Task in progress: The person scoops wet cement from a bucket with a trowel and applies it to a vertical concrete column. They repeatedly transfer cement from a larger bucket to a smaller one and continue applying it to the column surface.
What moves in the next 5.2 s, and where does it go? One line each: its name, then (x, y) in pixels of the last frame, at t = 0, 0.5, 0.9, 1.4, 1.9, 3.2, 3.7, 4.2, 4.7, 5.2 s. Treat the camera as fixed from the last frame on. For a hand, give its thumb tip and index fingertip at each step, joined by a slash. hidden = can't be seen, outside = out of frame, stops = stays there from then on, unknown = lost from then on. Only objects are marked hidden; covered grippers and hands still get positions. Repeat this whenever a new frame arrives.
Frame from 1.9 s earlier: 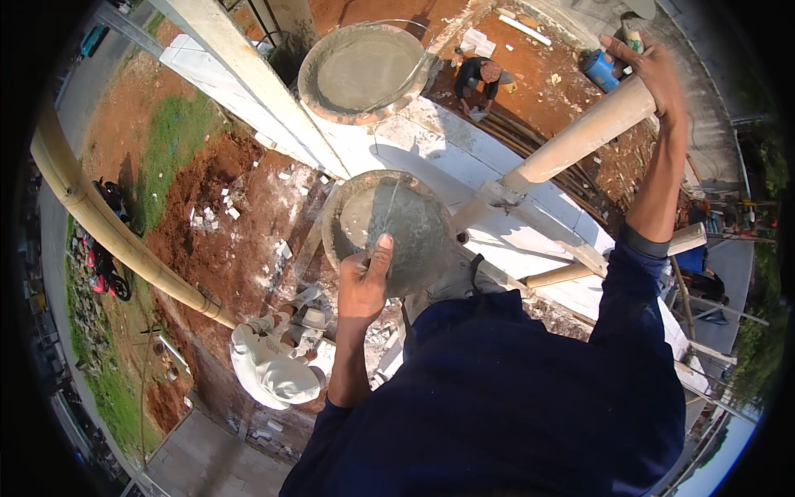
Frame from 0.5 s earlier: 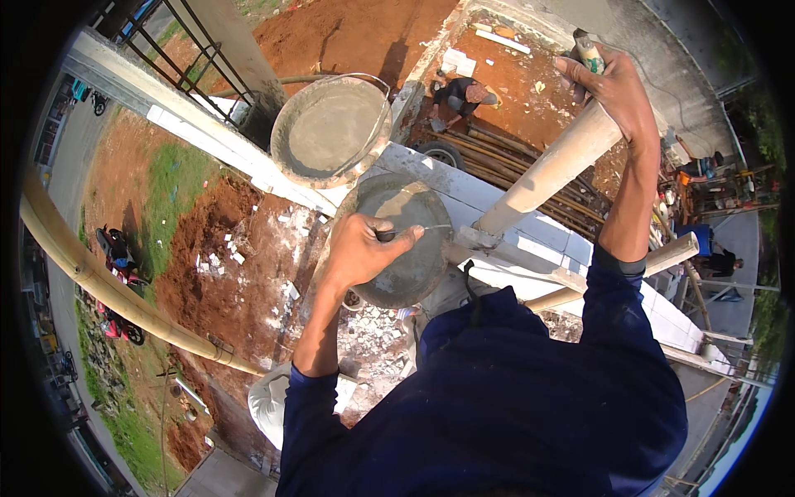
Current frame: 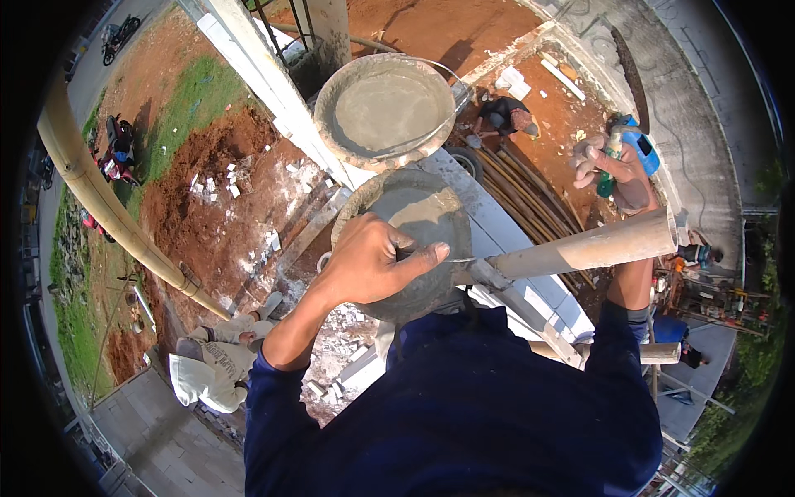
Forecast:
grey cement bucket with wire handle: (404, 242) (408, 231) (423, 221) (436, 216) (424, 226) (459, 208) (458, 204) (462, 195) stops
whitish cement bucket with wire handle: (385, 111) (385, 111) (385, 111) (385, 111) (385, 111) (382, 102) (368, 101) stops
green-handled trowel: (617, 130) (475, 102) (464, 84) (490, 143) (482, 151) (544, 148) (538, 145) (524, 112) (608, 90) (415, 39)
left hand: (443, 254)/(389, 273) (454, 254)/(402, 267) (463, 239)/(410, 244) (465, 243)/(412, 232) (440, 228)/(397, 238) (361, 139)/(342, 126) (325, 124)/(309, 117) (402, 190)/(400, 184) (338, 157)/(338, 168) (366, 139)/(325, 127)
right hand: (590, 147)/(579, 150) (453, 119)/(444, 123) (436, 104)/(433, 105) (470, 169)/(466, 177) (457, 180)/(453, 186) (517, 174)/(519, 177) (519, 167)/(515, 171) (510, 139)/(509, 146) (590, 100)/(593, 104) (441, 55)/(447, 39)

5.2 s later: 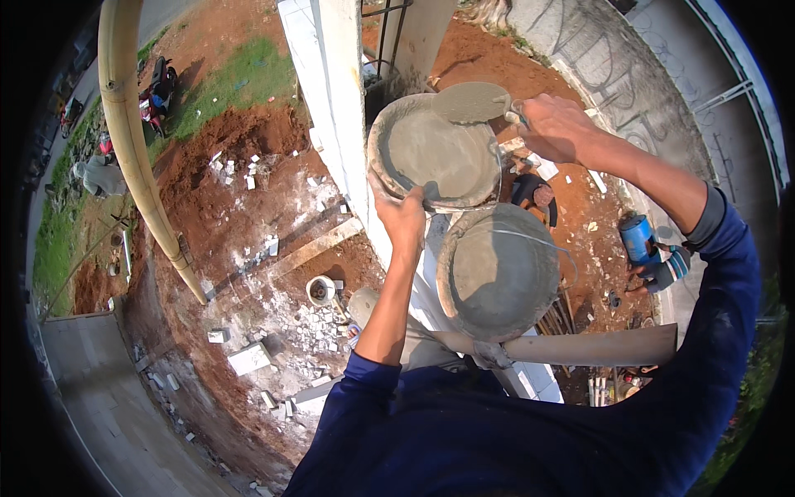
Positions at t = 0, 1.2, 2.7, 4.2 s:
green-handled trowel: (499, 109) (420, 60) (469, 124) (456, 165)
left hand: (417, 189)/(381, 162) (421, 179)/(399, 163) (395, 158)/(385, 157) (395, 151)/(391, 153)
right hand: (519, 134)/(527, 120) (431, 84)/(440, 81) (488, 130)/(499, 138) (477, 176)/(481, 179)

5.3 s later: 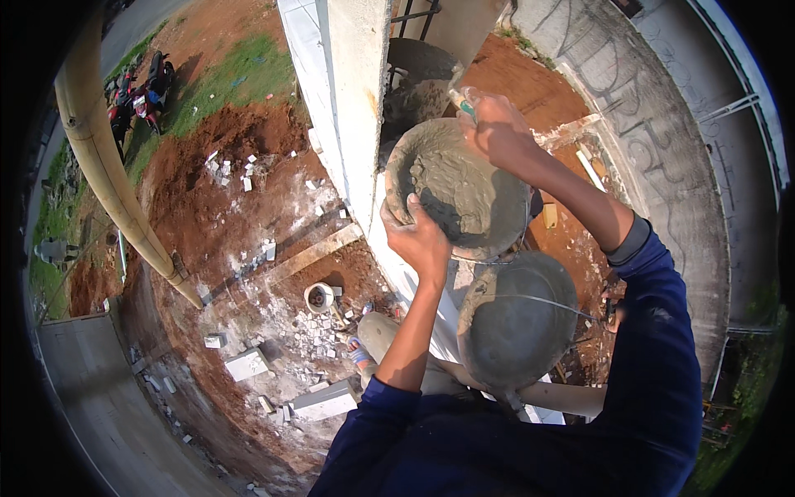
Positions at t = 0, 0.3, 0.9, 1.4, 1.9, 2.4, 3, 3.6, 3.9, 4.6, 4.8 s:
green-handled trowel: (450, 84) (511, 147) (474, 199) (497, 167) (452, 72) (489, 180) (478, 204) (476, 126) (449, 85) (474, 189) (468, 191)
right hand: (466, 117)/(472, 104) (531, 171)/(535, 156) (492, 220)/(500, 221) (520, 179)/(527, 187) (464, 121)/(470, 111) (512, 193)/(514, 180) (496, 222)/(503, 224) (497, 137)/(501, 148) (466, 121)/(476, 116) (494, 204)/(492, 193) (487, 213)/(490, 206)

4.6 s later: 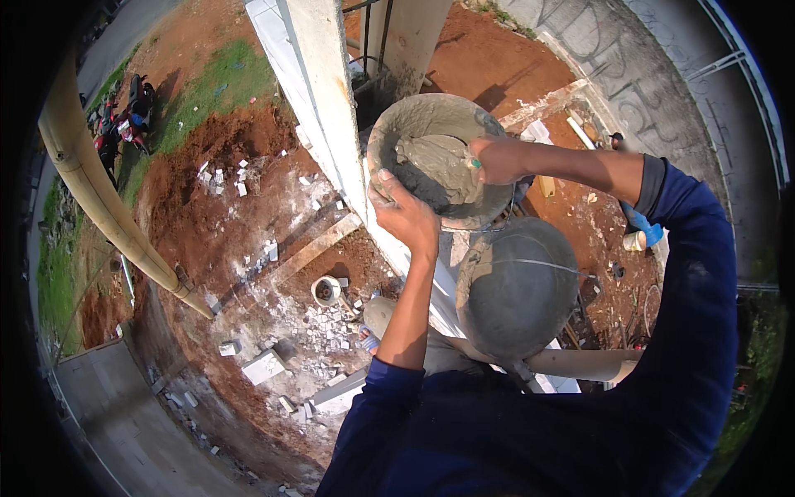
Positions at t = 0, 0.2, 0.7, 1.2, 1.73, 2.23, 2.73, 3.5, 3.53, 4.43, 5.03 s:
whitish cement bucket with wire handle: (440, 160) (438, 162) (436, 162) (437, 163) (441, 161) (412, 165) (352, 291) (347, 345) (348, 344) (372, 272) (370, 309)
green-handled trowel: (460, 162) (454, 164) (463, 175) (432, 81) (473, 69) (508, 93) (491, 315) (363, 362) (362, 362) (410, 276) (396, 92)
left hand: (385, 174)/(380, 172) (383, 175)/(377, 169) (384, 175)/(376, 172) (386, 173)/(372, 176) (409, 179)/(389, 173) (376, 183)/(374, 180) (339, 311)/(317, 287) (345, 382)/(309, 340) (345, 380)/(308, 339) (348, 307)/(322, 272) (348, 339)/(320, 304)
right hand: (482, 175)/(478, 164) (475, 184)/(478, 177) (487, 193)/(490, 194) (452, 98)/(452, 102) (497, 101)/(502, 93) (546, 132)/(552, 135) (529, 372)/(528, 345) (373, 375)/(380, 372) (375, 375)/(382, 373) (424, 295)/(427, 295) (388, 113)/(396, 111)

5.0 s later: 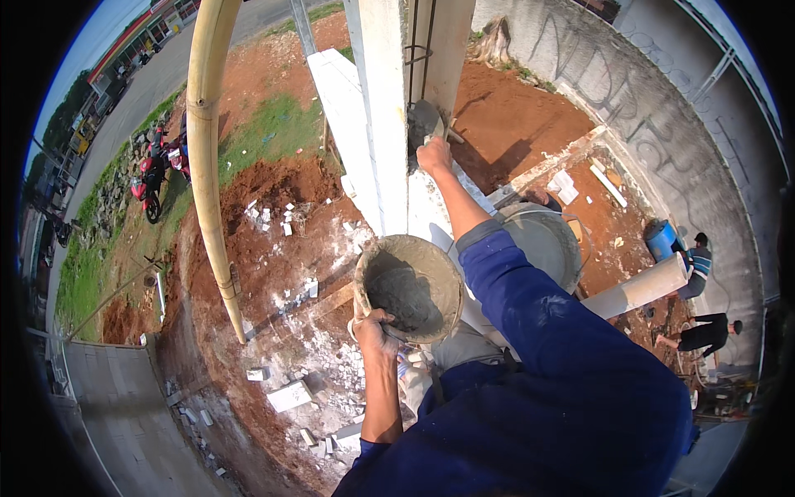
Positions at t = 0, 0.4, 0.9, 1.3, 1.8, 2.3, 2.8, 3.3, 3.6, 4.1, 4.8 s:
whitish cement bucket with wire handle: (409, 290) (390, 306) (374, 305) (373, 304) (400, 281) (405, 254) (400, 298) (377, 302) (379, 300) (376, 289) (414, 249)
green-handled trowel: (429, 129) (434, 206) (403, 307) (394, 329) (417, 286) (450, 180) (428, 121) (411, 294) (406, 298) (391, 311) (449, 211)
left hand: (388, 313)/(366, 286) (372, 333)/(353, 310) (368, 330)/(342, 293) (368, 341)/(337, 305) (381, 314)/(363, 285) (385, 284)/(365, 254) (378, 328)/(360, 300) (369, 331)/(346, 301) (368, 327)/(343, 290) (366, 329)/(339, 296) (389, 282)/(370, 257)
right hand: (423, 144)/(429, 144) (436, 244)/(446, 238) (414, 326)/(414, 303) (403, 344)/(402, 332) (432, 307)/(434, 291) (452, 183)/(455, 186) (416, 145)/(426, 147) (426, 318)/(429, 305) (415, 319)/(420, 315) (406, 324)/(410, 325) (464, 220)/(468, 222)

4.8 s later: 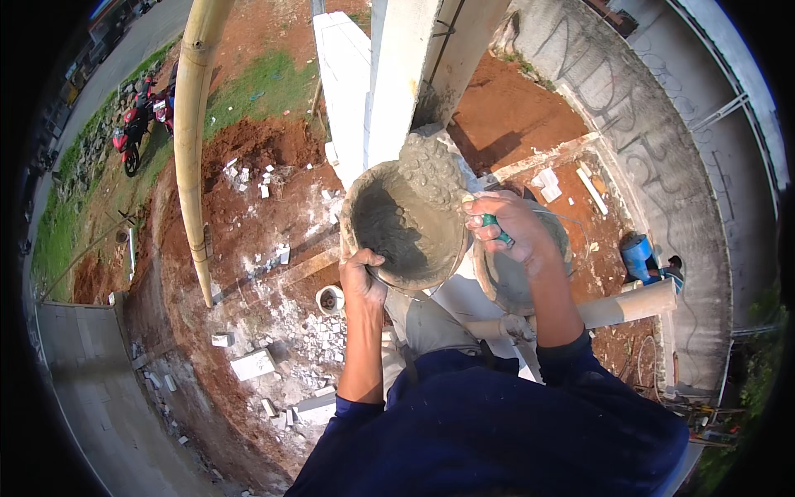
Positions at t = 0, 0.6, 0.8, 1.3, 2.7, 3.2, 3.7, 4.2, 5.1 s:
whitish cement bucket with wire handle: (406, 225) (390, 257) (382, 267) (372, 258) (398, 217) (388, 253) (381, 258) (376, 251) (388, 237)
green-handled trowel: (456, 193) (443, 79) (453, 127) (375, 261) (442, 207) (443, 93) (423, 258) (388, 247) (405, 257)
left hand: (376, 256)/(358, 227) (367, 285)/(352, 254) (362, 297)/(336, 256) (350, 302)/(325, 256) (374, 254)/(354, 224) (367, 287)/(345, 253) (361, 295)/(334, 256) (355, 288)/(332, 242) (362, 273)/(339, 238)
right hand: (470, 205)/(473, 207) (433, 104)/(441, 107) (442, 164)/(451, 158) (389, 296)/(391, 281) (456, 220)/(457, 224) (437, 111)/(443, 115) (438, 269)/(443, 258) (409, 288)/(406, 264) (423, 271)/(426, 276)

